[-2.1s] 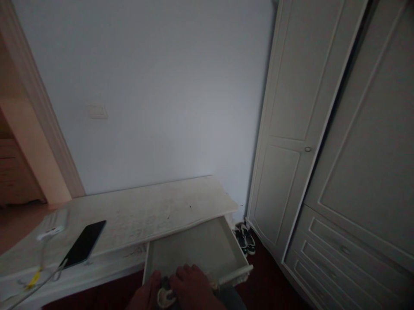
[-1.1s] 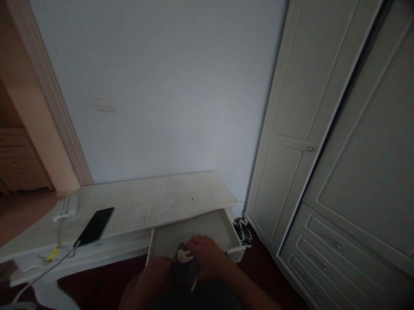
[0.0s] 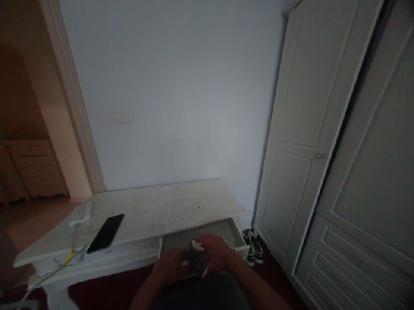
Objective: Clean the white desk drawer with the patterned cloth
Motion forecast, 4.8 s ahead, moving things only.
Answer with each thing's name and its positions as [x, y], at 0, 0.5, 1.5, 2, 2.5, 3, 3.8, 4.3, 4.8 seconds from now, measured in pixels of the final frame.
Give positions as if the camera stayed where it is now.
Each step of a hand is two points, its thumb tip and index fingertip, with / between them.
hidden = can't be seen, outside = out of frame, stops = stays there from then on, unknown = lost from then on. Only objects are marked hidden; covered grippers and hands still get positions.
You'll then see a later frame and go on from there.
grey-brown patterned cloth: [197, 257] [195, 256] [201, 248] [194, 248] [186, 258] [177, 252] [180, 251] stops
left hand: [190, 269]/[187, 262] [193, 266]/[193, 244] [204, 250]/[206, 241] [188, 240]/[190, 233] [192, 240]/[191, 232] [189, 270]/[188, 240] [191, 259]/[194, 235] [189, 252]/[190, 234] [191, 247]/[190, 237]

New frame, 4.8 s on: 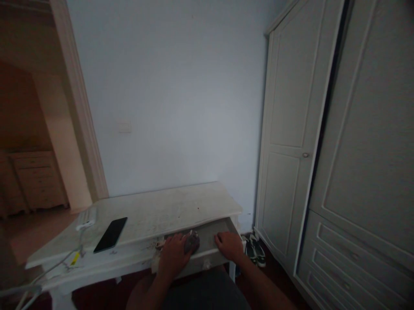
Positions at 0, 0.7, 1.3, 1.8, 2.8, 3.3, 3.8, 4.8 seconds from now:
grey-brown patterned cloth: [180, 246] [180, 248] [192, 248] [192, 247] [163, 252] [195, 250] [198, 247] [207, 246]
left hand: [191, 245]/[190, 236] [191, 246]/[190, 237] [203, 252]/[204, 232] [200, 253]/[202, 234] [174, 255]/[181, 240] [198, 258]/[203, 237] [211, 252]/[208, 239] [217, 253]/[212, 242]
right hand: [215, 235]/[218, 242] [216, 235]/[219, 242] [216, 235]/[219, 242] [217, 234]/[219, 241] [216, 235]/[219, 241] [217, 235]/[219, 238] [215, 238]/[219, 244] [218, 243]/[220, 245]

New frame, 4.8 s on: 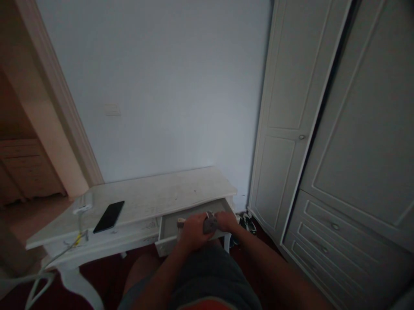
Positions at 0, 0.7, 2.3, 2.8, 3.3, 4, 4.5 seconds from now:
grey-brown patterned cloth: [204, 224] [188, 222] [192, 225] [191, 221] [209, 218] [229, 215] [240, 213]
white desk drawer: [197, 226] [198, 224] [199, 225] [200, 224] [198, 224] [199, 230] [197, 235]
left hand: [213, 229]/[209, 220] [213, 227]/[206, 220] [203, 215]/[198, 217] [189, 201]/[194, 205] [197, 205]/[195, 200] [197, 248]/[198, 245] [192, 254]/[195, 251]
right hand: [214, 221]/[216, 222] [212, 219]/[216, 222] [210, 216]/[215, 222] [203, 203]/[196, 206] [213, 203]/[211, 201] unknown

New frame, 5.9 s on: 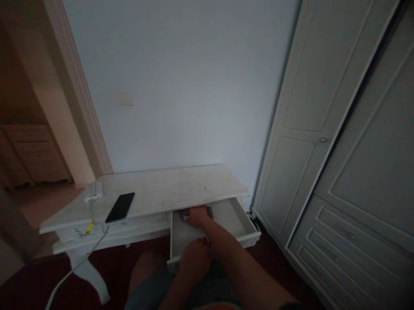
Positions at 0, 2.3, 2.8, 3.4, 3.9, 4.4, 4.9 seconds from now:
grey-brown patterned cloth: [195, 214] [197, 228] [197, 230] [196, 230] [196, 228] [197, 227] [199, 220]
left hand: [211, 251]/[211, 250] [211, 253]/[211, 247] [254, 245]/[259, 255] [290, 289]/[285, 288] [288, 275]/[274, 281] [197, 237]/[197, 246] [195, 242]/[194, 252]
right hand: [188, 221]/[186, 210] [197, 236]/[191, 223] [194, 236]/[192, 226] [194, 235]/[193, 226] [194, 235]/[192, 225] [195, 233]/[194, 222] [190, 220]/[193, 213]

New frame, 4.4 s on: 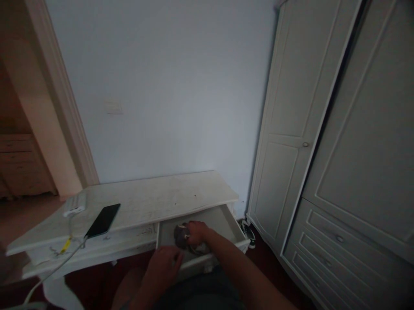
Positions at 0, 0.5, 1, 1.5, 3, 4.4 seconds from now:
grey-brown patterned cloth: [186, 237] [188, 229] [193, 227] [204, 227] [176, 246] [182, 229]
left hand: [184, 248]/[184, 257] [182, 253]/[182, 263] [182, 255]/[183, 262] [181, 256]/[183, 262] [182, 256]/[184, 260] [186, 226]/[181, 218]
right hand: [184, 243]/[183, 231] [179, 229]/[182, 221] [187, 225]/[192, 220] [202, 217]/[207, 212] [177, 253]/[177, 250] [189, 211]/[178, 206]

